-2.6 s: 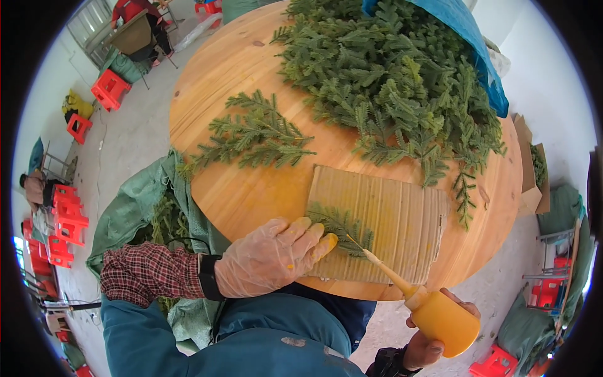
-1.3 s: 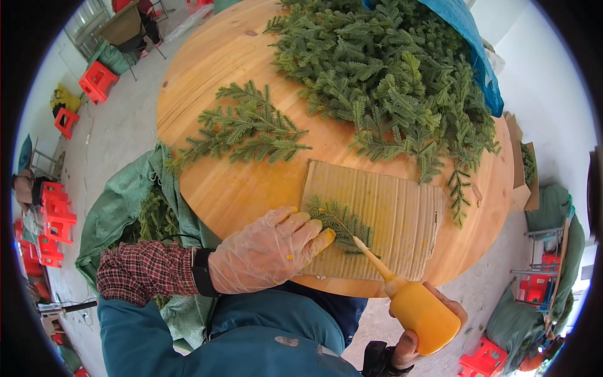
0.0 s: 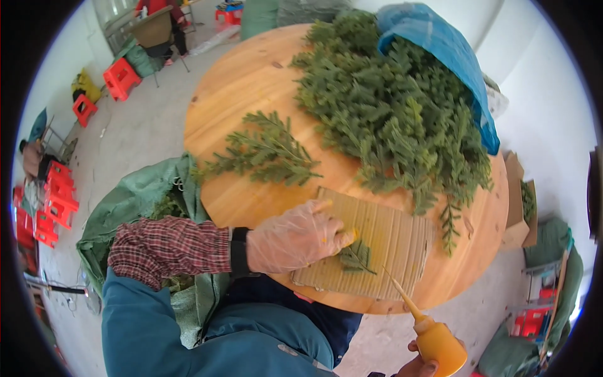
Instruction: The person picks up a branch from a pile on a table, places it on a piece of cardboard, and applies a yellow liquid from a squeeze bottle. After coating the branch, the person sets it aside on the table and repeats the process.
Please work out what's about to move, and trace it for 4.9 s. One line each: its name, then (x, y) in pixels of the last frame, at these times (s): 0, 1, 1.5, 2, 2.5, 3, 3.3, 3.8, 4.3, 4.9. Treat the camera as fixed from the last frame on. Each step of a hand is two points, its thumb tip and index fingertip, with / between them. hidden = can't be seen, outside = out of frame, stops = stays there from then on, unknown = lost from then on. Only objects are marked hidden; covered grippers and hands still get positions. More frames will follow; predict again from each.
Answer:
yellow squeeze bottle: (438, 345) (438, 336) (440, 338) (445, 343) (442, 334) (417, 302) (407, 286) (410, 290) (423, 305) (431, 322)
green fir sprig: (355, 255) (296, 166) stops
green fir sprig: hidden hidden (350, 124) (349, 222) stops
left hand: (328, 244)/(347, 231) (340, 127)/(341, 119) (348, 110)/(351, 105) (327, 205)/(339, 193) (328, 244)/(355, 231) (323, 251)/(349, 233) stops
right hand: (434, 367)/(447, 336) (437, 353)/(451, 328) (439, 355)/(453, 331) (444, 362)/(452, 331) (441, 352)/(451, 323) (408, 319)/(436, 292) (393, 301)/(429, 279) (394, 305)/(432, 284) (408, 319)/(445, 297) (417, 332)/(451, 315)

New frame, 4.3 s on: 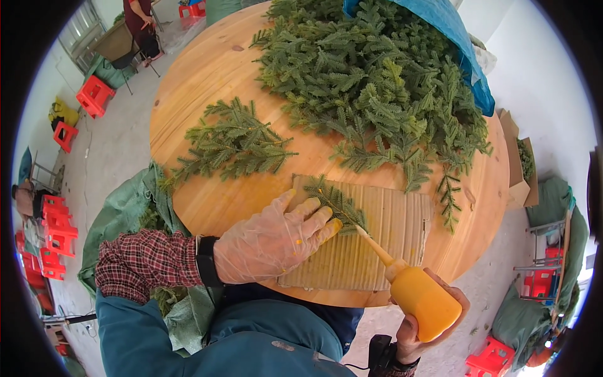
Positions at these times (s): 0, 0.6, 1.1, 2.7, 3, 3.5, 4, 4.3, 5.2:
yellow squeeze bottle: (423, 300) (434, 315) (451, 319) (458, 309) (442, 303) (427, 307) (415, 298) (420, 298) hidden
green fir sprig: (336, 204) (339, 206) (342, 210) hidden (248, 182) stops
green fir sprig: (360, 157) (360, 157) (360, 157) (360, 157) (349, 247) (347, 236) (346, 235) (347, 229) (356, 224)
left hand: (304, 244)/(330, 223) (305, 245)/(331, 221) (317, 207)/(323, 184) (309, 209)/(318, 190) (311, 261)/(333, 237) (311, 277)/(332, 244) (312, 278)/(331, 244) (316, 276)/(332, 240) (330, 266)/(341, 237)
right hand: (406, 320)/(449, 285) (418, 330)/(456, 303) (441, 342)/(467, 309) (469, 331)/(466, 306) (456, 321)/(450, 295) (434, 328)/(440, 292) (408, 317)/(432, 290) (409, 319)/(441, 289) (432, 323)/(456, 295)

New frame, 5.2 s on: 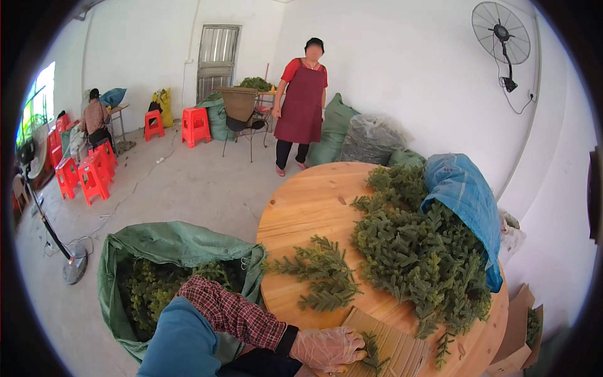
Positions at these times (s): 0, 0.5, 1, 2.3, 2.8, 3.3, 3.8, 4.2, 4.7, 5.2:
green fir sprig: (371, 353) (372, 351) (369, 349) (368, 352) (367, 354) (371, 348) (366, 338) hidden hidden hidden
left hand: (347, 369)/(363, 354) (348, 371)/(361, 357) (337, 371)/(361, 352) (343, 364)/(364, 364) (335, 371)/(361, 364) (340, 358)/(367, 354) (356, 331)/(372, 321) (368, 269)/(373, 254) (400, 269)/(398, 261) (381, 325)/(381, 326)

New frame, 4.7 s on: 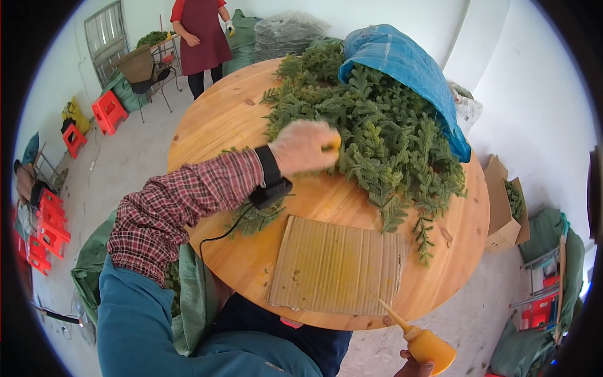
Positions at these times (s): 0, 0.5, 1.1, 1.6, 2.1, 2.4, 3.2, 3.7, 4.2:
yellow squeeze bottle: (430, 350) (436, 358) (431, 357) (435, 352) (431, 353) (411, 345) (375, 321) (365, 310) (372, 323)
green fir sprig: hidden (305, 252) (326, 247) (313, 245) (316, 271) (314, 270) (305, 258) stops
left hand: (331, 154)/(326, 145) (321, 235)/(325, 234) (323, 242)/(334, 229) (296, 239)/(307, 226) (303, 261)/(323, 249) (282, 280)/(303, 270) (282, 283)/(296, 263) stops
right hand: (429, 367)/(436, 341) (434, 376)/(441, 348) (439, 373)/(445, 349) (441, 368)/(449, 344) (436, 368)/(444, 342) (416, 363)/(426, 331) (360, 339)/(402, 309) (349, 326)/(392, 299) (353, 339)/(401, 309)

